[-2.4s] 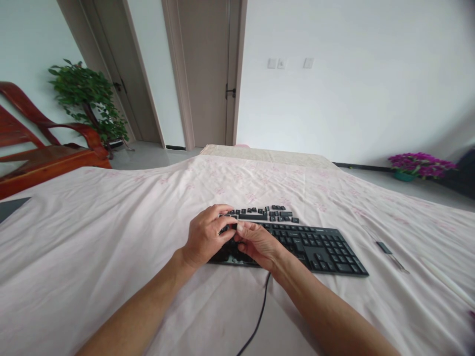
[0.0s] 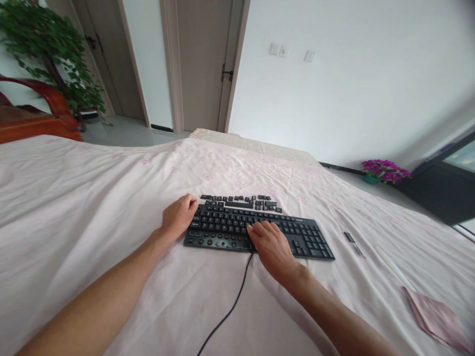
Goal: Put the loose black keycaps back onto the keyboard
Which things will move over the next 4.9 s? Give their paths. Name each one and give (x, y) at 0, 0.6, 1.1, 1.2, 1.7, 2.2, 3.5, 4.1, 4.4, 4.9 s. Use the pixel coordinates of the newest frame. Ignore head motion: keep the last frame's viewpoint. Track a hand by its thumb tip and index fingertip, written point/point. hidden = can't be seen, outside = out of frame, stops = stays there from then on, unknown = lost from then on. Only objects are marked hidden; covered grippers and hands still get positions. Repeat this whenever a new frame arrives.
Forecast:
small black keycap: (254, 198) (254, 198) (254, 198) (254, 198) (254, 198) (254, 198) (254, 198) (254, 198) (254, 197) (254, 188)
right hand: (255, 236)/(247, 232) (252, 231)/(248, 232) (252, 230)/(248, 234) (252, 231)/(248, 234) (254, 231)/(249, 231) (252, 232)/(247, 231) (274, 203)/(268, 200) (258, 194)/(256, 193) (257, 196)/(255, 196) (256, 189)/(254, 190)

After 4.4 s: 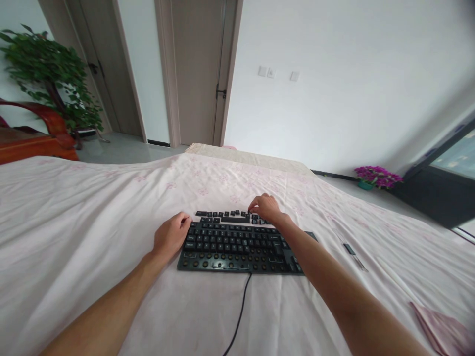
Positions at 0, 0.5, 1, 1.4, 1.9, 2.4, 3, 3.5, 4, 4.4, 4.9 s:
small black keycap: (249, 211) (248, 202) (222, 224) (220, 221) (222, 226) (223, 228) (225, 226) (235, 221) (262, 239) (253, 249) (250, 248)
left hand: (190, 218)/(190, 224) (191, 216)/(191, 219) (223, 221)/(216, 224) (219, 217)/(216, 220) (223, 223)/(212, 225) (222, 224)/(212, 228) (212, 211)/(213, 221) (185, 207)/(188, 213) (192, 217)/(194, 216) (192, 218)/(196, 219) (192, 219)/(196, 221)
right hand: (252, 209)/(250, 209) (251, 203)/(249, 204) (225, 223)/(223, 224) (226, 220)/(222, 219) (225, 226)/(221, 226) (223, 229)/(219, 227) (226, 225)/(223, 227) (236, 223)/(230, 222) (265, 240)/(260, 238) (257, 250)/(254, 248) (257, 251)/(255, 254)

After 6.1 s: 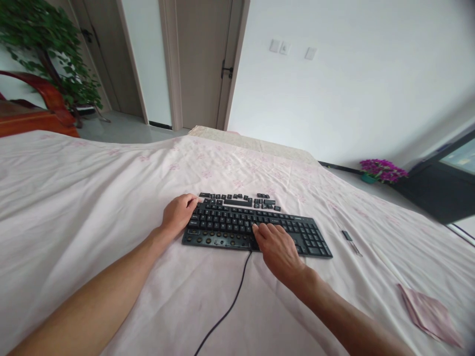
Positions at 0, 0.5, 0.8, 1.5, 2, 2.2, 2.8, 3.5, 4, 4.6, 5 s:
small black keycap: (259, 195) (259, 195) (259, 195) (261, 195) (266, 177) (275, 181) (255, 214) (264, 221) (268, 230) (262, 230) (261, 231)
right hand: (263, 238)/(253, 228) (272, 226)/(259, 222) (278, 204)/(273, 202) (260, 195)/(259, 194) (265, 180)/(264, 178) (274, 182)/(272, 180) (257, 216)/(250, 211) (265, 224)/(262, 219) (271, 231)/(265, 227) (263, 231)/(259, 229) (262, 232)/(260, 233)

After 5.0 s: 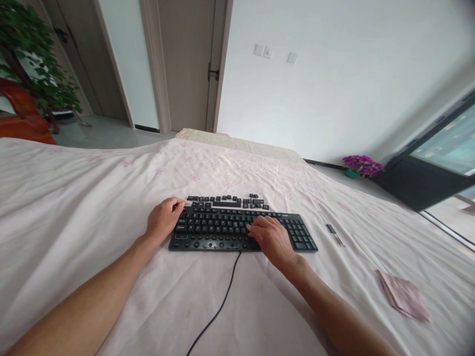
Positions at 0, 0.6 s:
right hand: (249, 231)/(248, 233) (262, 243)/(245, 229)

